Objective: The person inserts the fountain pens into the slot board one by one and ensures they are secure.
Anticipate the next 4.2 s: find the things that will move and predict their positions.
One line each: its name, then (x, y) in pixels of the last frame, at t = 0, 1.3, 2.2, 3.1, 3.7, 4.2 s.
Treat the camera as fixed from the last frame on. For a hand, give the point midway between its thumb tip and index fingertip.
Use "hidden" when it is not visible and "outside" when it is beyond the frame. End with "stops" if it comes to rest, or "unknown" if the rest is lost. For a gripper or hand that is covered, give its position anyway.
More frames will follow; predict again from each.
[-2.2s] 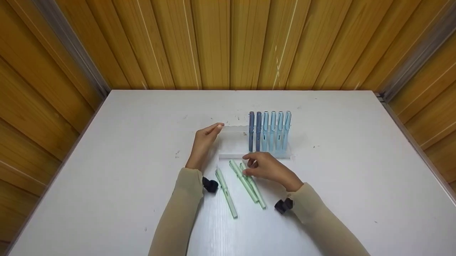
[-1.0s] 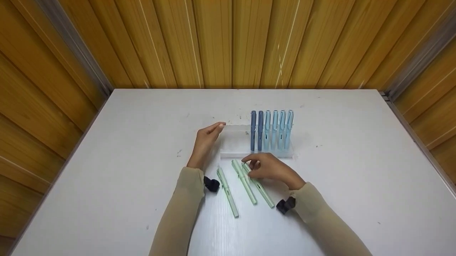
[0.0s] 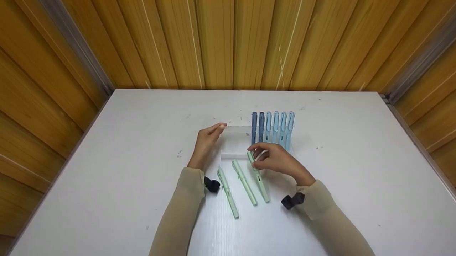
light green fountain pen: (259, 177) (253, 139) (249, 131) stops
right hand: (253, 161) (257, 123) (255, 119) (251, 124) stops

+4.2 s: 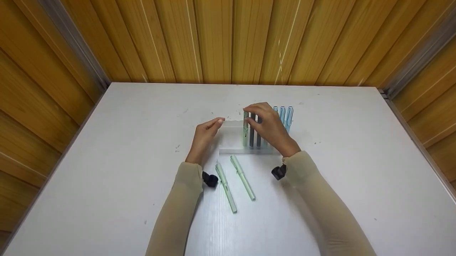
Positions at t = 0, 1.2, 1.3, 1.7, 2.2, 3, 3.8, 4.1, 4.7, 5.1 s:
right hand: (248, 117) (248, 113) (248, 113) (248, 113) (250, 113) (242, 153) (236, 165) (236, 165) (238, 163) (239, 158)

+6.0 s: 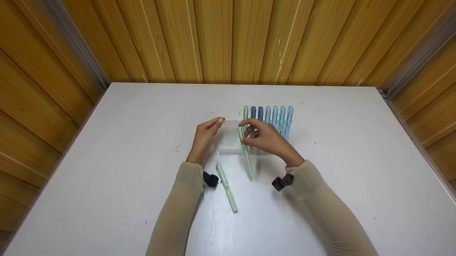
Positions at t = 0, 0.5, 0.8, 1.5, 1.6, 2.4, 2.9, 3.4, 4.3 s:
light green fountain pen: (246, 153) (244, 138) (242, 130) (241, 127) stops
right hand: (243, 136) (246, 122) (247, 115) (247, 113) (247, 114) (244, 117) (242, 117) (242, 114) (243, 113)

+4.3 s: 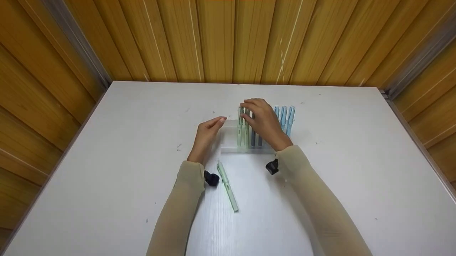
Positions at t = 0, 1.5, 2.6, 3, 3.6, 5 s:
light green fountain pen: (228, 187) (228, 187) (242, 183) (243, 182) (242, 175) (236, 131)
right hand: (245, 112) (224, 169) (232, 173) (233, 172) (233, 161) (240, 114)

